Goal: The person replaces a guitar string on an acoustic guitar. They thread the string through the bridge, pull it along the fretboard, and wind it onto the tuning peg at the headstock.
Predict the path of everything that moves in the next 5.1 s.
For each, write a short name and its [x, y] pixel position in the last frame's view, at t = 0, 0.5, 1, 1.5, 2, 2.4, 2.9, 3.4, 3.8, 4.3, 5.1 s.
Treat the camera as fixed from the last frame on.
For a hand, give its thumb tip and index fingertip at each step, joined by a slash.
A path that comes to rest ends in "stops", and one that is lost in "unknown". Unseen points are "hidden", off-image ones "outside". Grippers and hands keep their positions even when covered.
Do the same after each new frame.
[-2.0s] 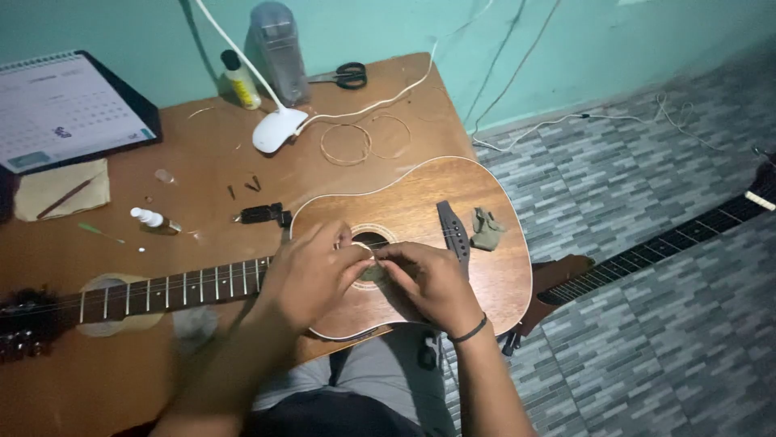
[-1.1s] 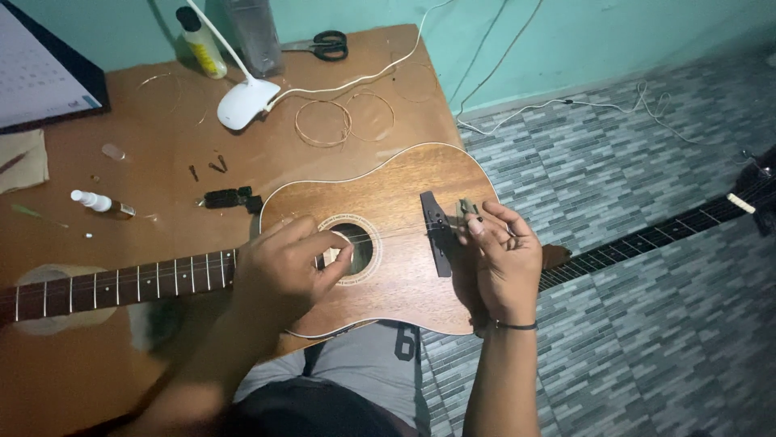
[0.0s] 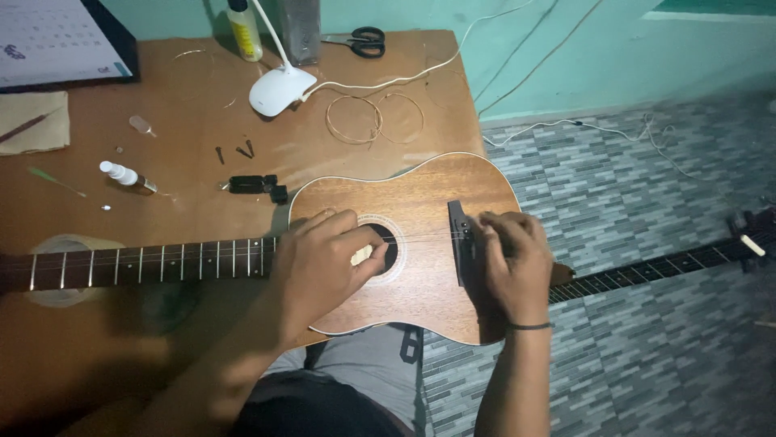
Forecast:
thin steel guitar string: [406, 239] [404, 239] [401, 239] [354, 244] [186, 284] outside outside outside outside outside outside
crumpled grey-green cloth: [474, 226] [460, 214] [455, 215] [485, 215] [478, 220] [478, 220] [478, 220] hidden hidden hidden hidden
left hand: [378, 244]/[374, 249] [378, 243]/[374, 248] [376, 245]/[372, 250] [345, 250]/[339, 250] [138, 322]/[126, 294] outside outside outside outside outside outside
right hand: [491, 225]/[483, 217] [473, 228]/[485, 205] [469, 225]/[473, 226] [491, 226]/[503, 207] [236, 283]/[244, 281] outside outside outside outside outside outside

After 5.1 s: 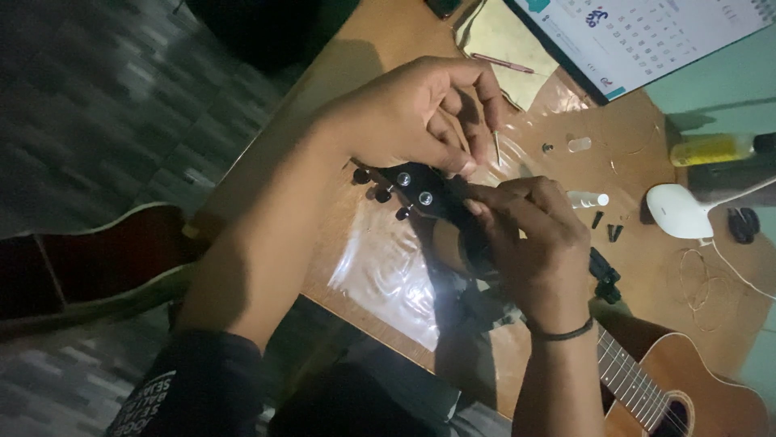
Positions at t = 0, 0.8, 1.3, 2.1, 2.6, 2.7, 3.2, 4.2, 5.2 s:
thin steel guitar string: [467, 185] [439, 169] [444, 177] [446, 174] [452, 164] stops
left hand: [477, 174]/[493, 132] [452, 116]/[437, 120] [431, 147]/[448, 146] [435, 151]/[446, 153] [447, 150]/[450, 148] [456, 146]/[444, 150] [464, 148]/[459, 147] [453, 147]/[455, 152] [453, 138]/[446, 147]
right hand: [476, 204]/[475, 191] [469, 198]/[461, 187] [467, 193]/[459, 187] [461, 195]/[457, 186] [464, 178]/[468, 169] [460, 178]/[469, 176] [461, 175]/[478, 172] [462, 179]/[462, 172] [456, 171]/[460, 171]

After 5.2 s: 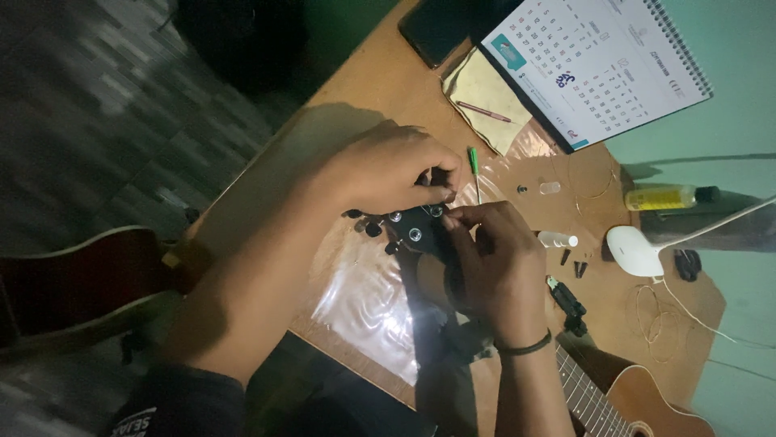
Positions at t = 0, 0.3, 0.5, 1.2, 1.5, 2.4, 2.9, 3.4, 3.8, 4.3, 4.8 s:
thin steel guitar string: [446, 209] [445, 212] [444, 209] [447, 212] [448, 209] [448, 216] [446, 218] [449, 222] stops
left hand: [446, 189]/[439, 197] [448, 192]/[442, 200] [449, 190]/[444, 197] [455, 197]/[452, 199] [466, 193]/[449, 192] [436, 203]/[447, 200] [432, 202]/[442, 200] [428, 195]/[452, 196] [434, 197]/[456, 190] [436, 195]/[457, 179] [440, 192]/[453, 187]
right hand: [447, 219]/[450, 219] [450, 225]/[449, 220] [455, 219]/[450, 212] [450, 224]/[448, 219] [448, 220]/[446, 216] [459, 220]/[457, 218] [456, 227]/[450, 219] [464, 232]/[455, 224] [460, 224]/[456, 218] [466, 191]/[459, 209] [446, 199]/[440, 195]

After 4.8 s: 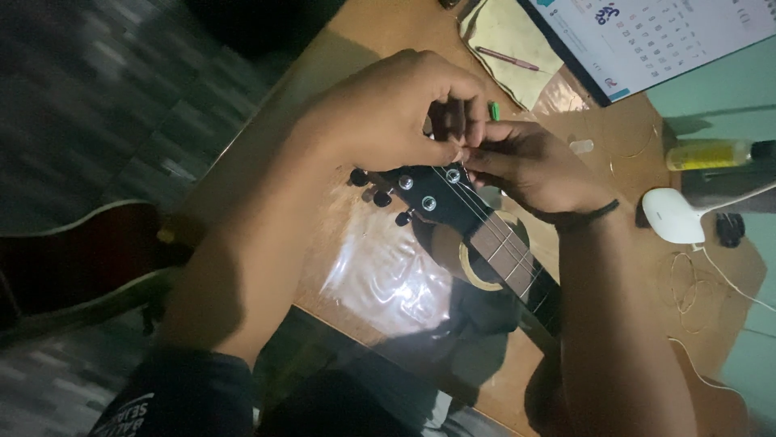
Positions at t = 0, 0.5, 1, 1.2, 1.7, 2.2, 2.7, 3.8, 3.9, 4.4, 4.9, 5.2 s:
thin steel guitar string: [467, 187] [468, 189] [478, 197] [480, 199] [475, 198] [480, 195] [471, 190] [469, 189] [470, 189] [468, 184] [466, 182] [471, 189]
left hand: [455, 149]/[471, 143] [455, 146]/[468, 133] [457, 152]/[469, 136] [458, 152]/[469, 136] [466, 155]/[472, 135] [466, 148]/[469, 135] [465, 155]/[470, 136] [469, 153]/[476, 133] [472, 152]/[477, 136] [460, 149]/[472, 127] stops
right hand: [462, 159]/[455, 155] [492, 168]/[481, 173] [507, 222]/[505, 218] [515, 207]/[491, 213] [477, 203]/[489, 212] [500, 172]/[493, 191] [465, 155]/[456, 166] [467, 165]/[454, 158] [470, 161]/[461, 158] [473, 202]/[477, 181] [477, 191]/[477, 178] [479, 159]/[465, 164]

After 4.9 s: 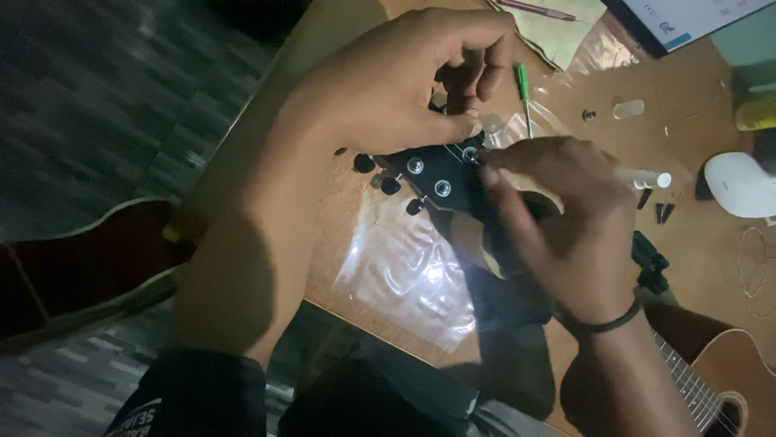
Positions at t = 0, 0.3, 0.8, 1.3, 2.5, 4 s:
right hand: [493, 170]/[493, 156] [495, 132]/[479, 139] [511, 107]/[483, 138] [522, 107]/[483, 132] [511, 106]/[486, 149] [500, 107]/[474, 144]

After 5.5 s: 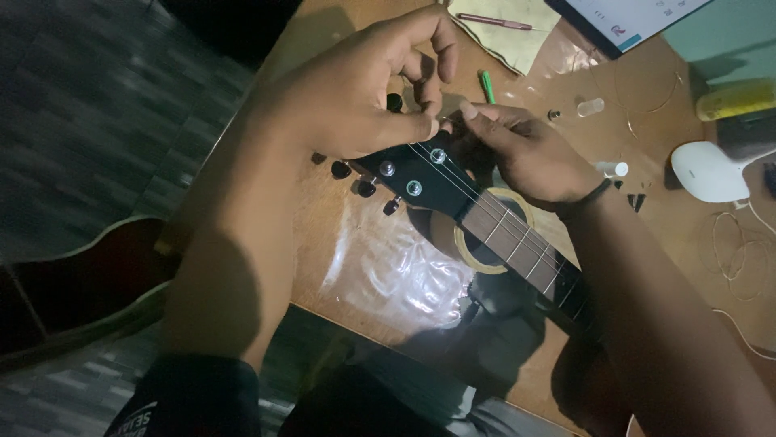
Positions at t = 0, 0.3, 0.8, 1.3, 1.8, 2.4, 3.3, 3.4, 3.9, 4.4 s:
thin steel guitar string: [456, 169] [455, 169] [456, 170] [445, 159] [437, 138] [442, 137] [457, 173] stops
left hand: [436, 128]/[447, 83] [440, 132]/[446, 84] [434, 124]/[448, 79] [447, 123]/[451, 76] [449, 120]/[446, 85] [435, 141]/[428, 124] [431, 144]/[417, 142] [433, 143]/[421, 146] [434, 133]/[426, 138] [439, 129]/[423, 136]
right hand: [470, 112]/[449, 148] [479, 111]/[449, 139] [478, 116]/[443, 126] [456, 165]/[451, 152] [437, 138]/[443, 135] [446, 119]/[438, 127] [457, 121]/[454, 119] [469, 119]/[460, 127] [466, 117]/[451, 145] [475, 102]/[453, 144]

